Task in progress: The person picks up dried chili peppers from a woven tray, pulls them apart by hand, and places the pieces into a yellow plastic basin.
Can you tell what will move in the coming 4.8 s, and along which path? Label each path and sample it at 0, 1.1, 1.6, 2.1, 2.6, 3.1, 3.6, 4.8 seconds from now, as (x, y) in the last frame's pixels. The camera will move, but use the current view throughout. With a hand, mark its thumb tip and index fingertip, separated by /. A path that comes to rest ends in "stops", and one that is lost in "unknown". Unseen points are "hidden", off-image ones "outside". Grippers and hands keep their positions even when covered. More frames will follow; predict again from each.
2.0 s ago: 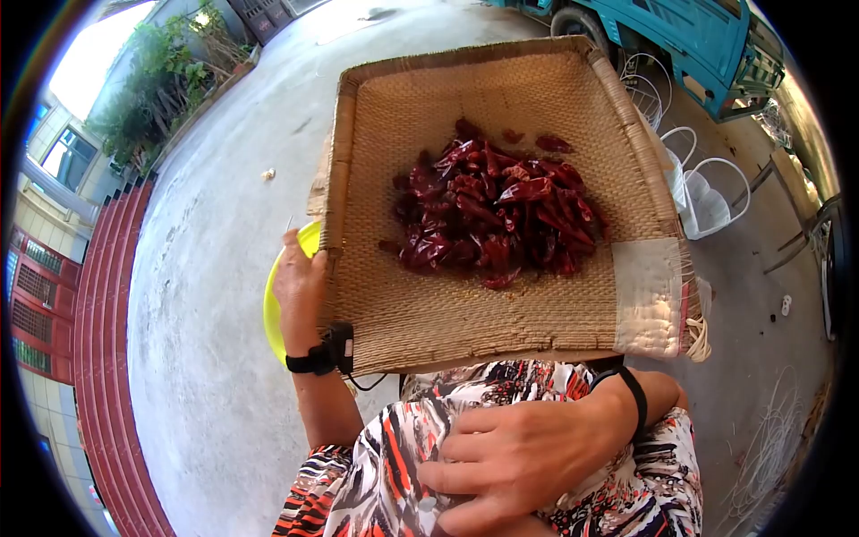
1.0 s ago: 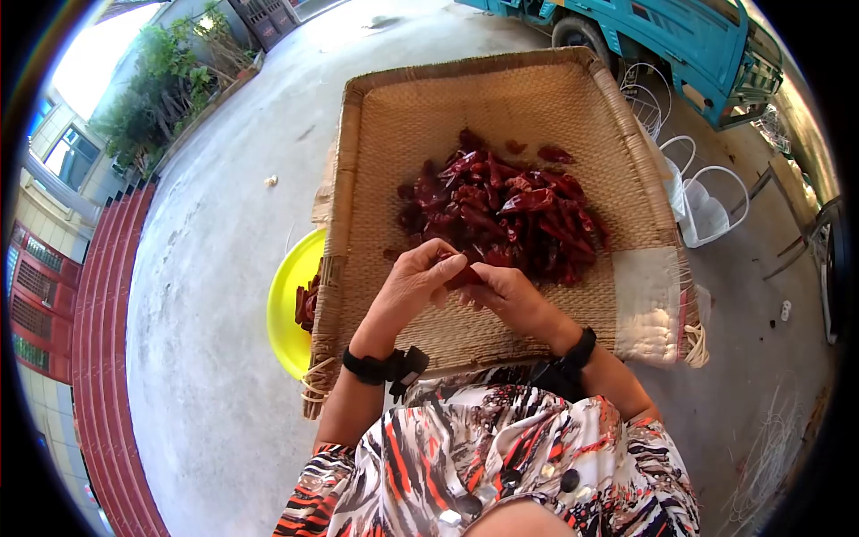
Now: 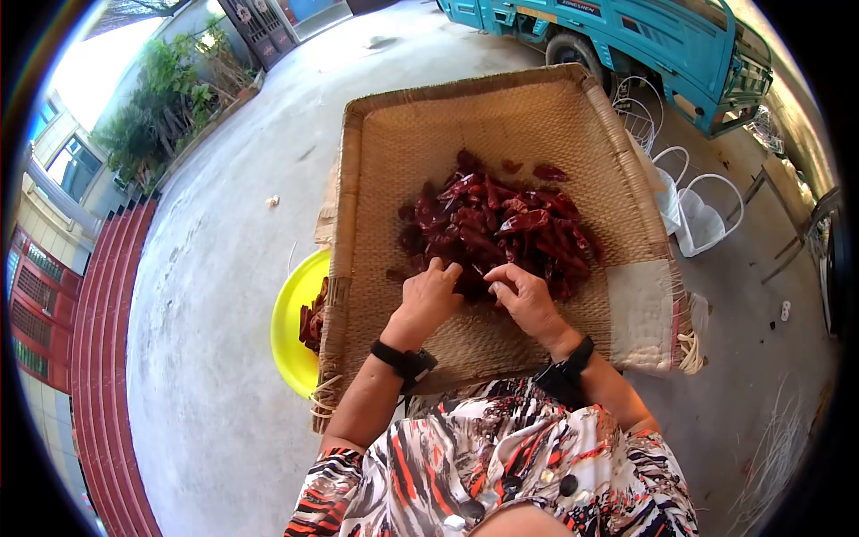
dried red chili pepper: hidden hidden hidden hidden (470, 286) (370, 257) hidden hidden
left hand: (458, 295)/(455, 276) (386, 271)/(385, 266) (429, 289)/(421, 269) (458, 300)/(458, 277) (475, 280)/(466, 275) (360, 249)/(354, 251) (398, 276)/(389, 256) (424, 269)/(402, 254)
right hand: (495, 286)/(489, 278) (491, 288)/(491, 278) (493, 287)/(489, 275) (493, 289)/(488, 280) (478, 301)/(476, 288) (476, 312)/(474, 290) (476, 310)/(471, 304) (487, 290)/(482, 282)

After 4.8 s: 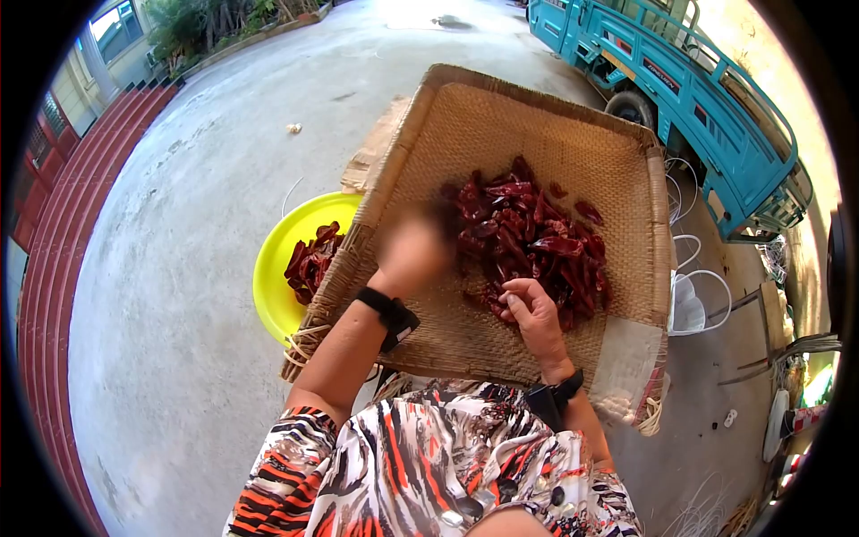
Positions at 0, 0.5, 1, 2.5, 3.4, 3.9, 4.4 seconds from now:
dried red chili pepper: hidden (485, 271) (503, 284) hidden hidden hidden hidden
dried red chili pepper: hidden hidden hidden hidden (525, 266) (356, 183) hidden
left hand: (454, 253)/(436, 229) (483, 281)/(484, 268) (499, 281)/(498, 275) (506, 273)/(510, 274) (511, 286)/(507, 286) (360, 199)/(380, 181) (471, 237)/(485, 224)
right hand: (510, 295)/(507, 286) (505, 296)/(502, 285) (508, 301)/(506, 292) (551, 266)/(560, 238) (526, 275)/(525, 274) (537, 277)/(540, 270) (559, 267)/(559, 259)

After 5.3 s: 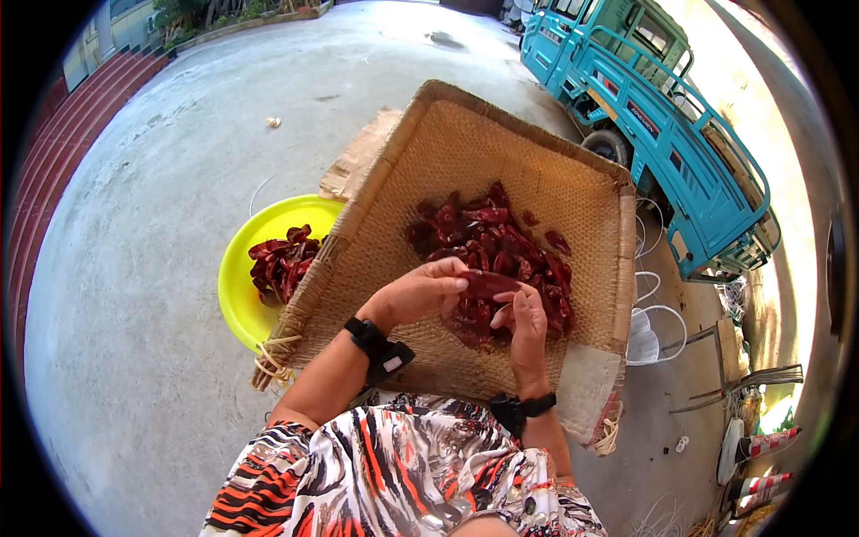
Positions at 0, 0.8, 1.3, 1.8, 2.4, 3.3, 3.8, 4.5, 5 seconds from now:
dried red chili pepper: (489, 283) (472, 274) (465, 288) hidden hidden hidden hidden hidden hidden
left hand: (465, 279)/(467, 277) (457, 268)/(459, 251) (454, 269)/(458, 273) (357, 213)/(380, 193) (465, 275)/(470, 283) (303, 209)/(330, 185) (445, 261)/(452, 256) (473, 301)/(470, 301) (363, 217)/(381, 206)
right hand: (519, 293)/(509, 286) (481, 292)/(488, 282) (472, 307)/(471, 293) (513, 288)/(517, 274) (485, 313)/(473, 309) (492, 307)/(493, 288) (495, 304)/(495, 291) (499, 299)/(494, 294) (523, 294)/(520, 289)

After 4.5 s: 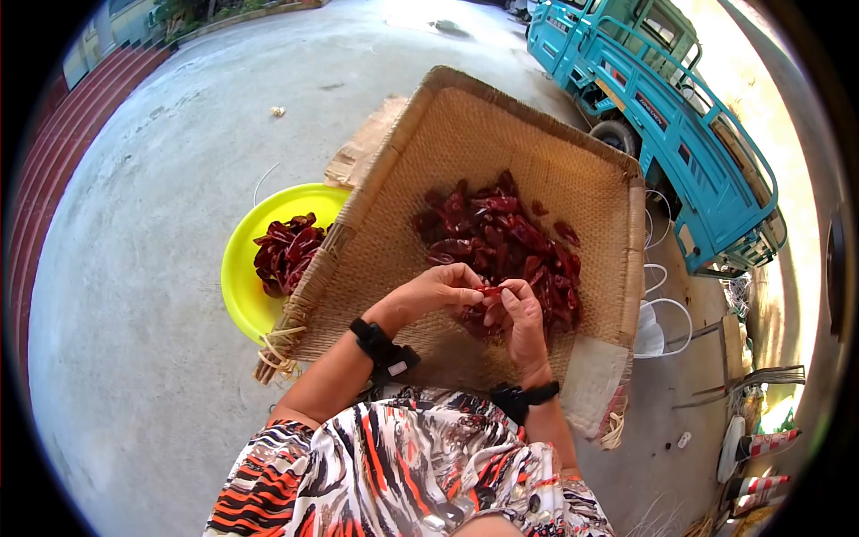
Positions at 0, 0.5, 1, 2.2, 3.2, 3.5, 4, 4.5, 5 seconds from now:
dried red chili pepper: hidden hidden hidden hidden hidden (469, 280) (478, 291) (479, 291) (485, 276)
left hand: (481, 292)/(477, 292) (368, 205)/(387, 194) (457, 261)/(462, 258) (480, 305)/(481, 306) (447, 286)/(453, 263) (451, 282)/(451, 273) (467, 296)/(468, 288) (475, 302)/(476, 297) (474, 287)/(473, 283)
right hand: (507, 290)/(502, 285) (531, 286)/(528, 280) (488, 294)/(491, 282) (493, 290)/(490, 287) (505, 286)/(495, 282) (503, 286)/(496, 282) (483, 298)/(482, 287) (489, 295)/(482, 289) (491, 295)/(482, 291)

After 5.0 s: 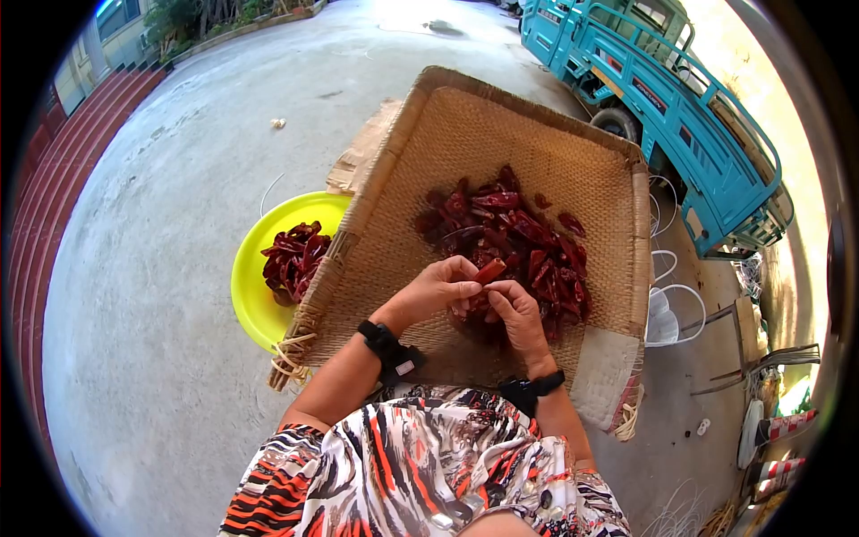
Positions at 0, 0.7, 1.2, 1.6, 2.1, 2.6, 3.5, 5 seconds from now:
left hand: (477, 285)/(477, 280) (315, 204)/(329, 193) (462, 325)/(480, 302) (460, 312)/(476, 290) (481, 304)/(483, 283) (484, 307)/(486, 291) (365, 203)/(374, 198) (468, 285)/(472, 277)
right hand: (495, 291)/(487, 288) (499, 289)/(490, 288) (492, 297)/(490, 293) (490, 297)/(488, 294) (483, 304)/(484, 294) (489, 299)/(486, 294) stops

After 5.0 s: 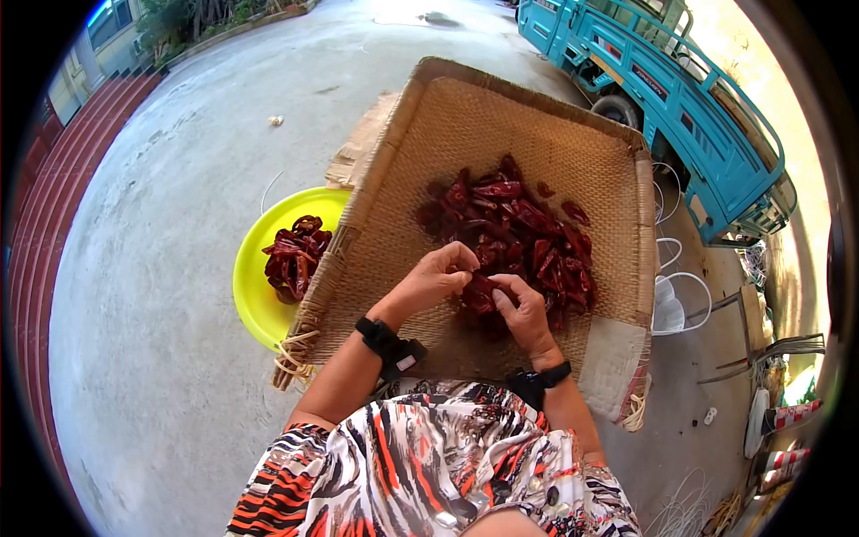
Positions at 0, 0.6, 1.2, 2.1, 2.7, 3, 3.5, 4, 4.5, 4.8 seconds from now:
dried red chili pepper: (481, 290) (337, 179) hidden hidden hidden hidden hidden hidden hidden hidden
dried red chili pepper: hidden hidden hidden (480, 284) (488, 289) (488, 280) (381, 191) (309, 234) hidden hidden
left hand: (471, 277)/(475, 269) (338, 197)/(351, 185) (472, 302)/(475, 292) (476, 289)/(474, 279) (479, 273)/(480, 285) (477, 267)/(482, 272) (415, 224)/(388, 199) (352, 206)/(315, 197) (485, 302)/(485, 290) (491, 303)/(485, 299)
right hand: (495, 290)/(492, 280) (500, 287)/(494, 284) (482, 314)/(482, 295) (497, 298)/(497, 290) (495, 296)/(492, 286) (497, 290)/(497, 277) (498, 290)/(496, 281) (498, 291)/(494, 284) (495, 289)/(496, 280) (493, 294)/(491, 286)

